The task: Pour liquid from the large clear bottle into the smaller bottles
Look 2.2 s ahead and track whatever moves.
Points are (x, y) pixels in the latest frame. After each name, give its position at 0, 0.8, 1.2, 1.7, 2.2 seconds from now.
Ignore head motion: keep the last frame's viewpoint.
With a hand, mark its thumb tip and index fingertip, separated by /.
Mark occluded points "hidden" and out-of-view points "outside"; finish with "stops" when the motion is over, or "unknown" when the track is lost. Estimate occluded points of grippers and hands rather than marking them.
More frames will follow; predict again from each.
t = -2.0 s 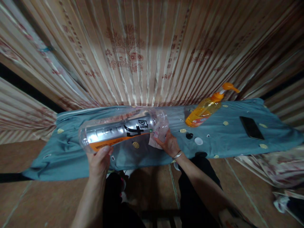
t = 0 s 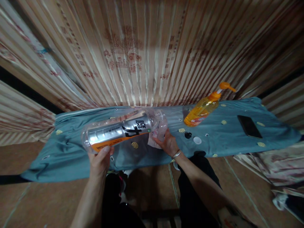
left hand: (110, 145)/(104, 136) (112, 147)/(102, 131) (111, 147)/(102, 132) (111, 148)/(99, 130) (111, 146)/(99, 129)

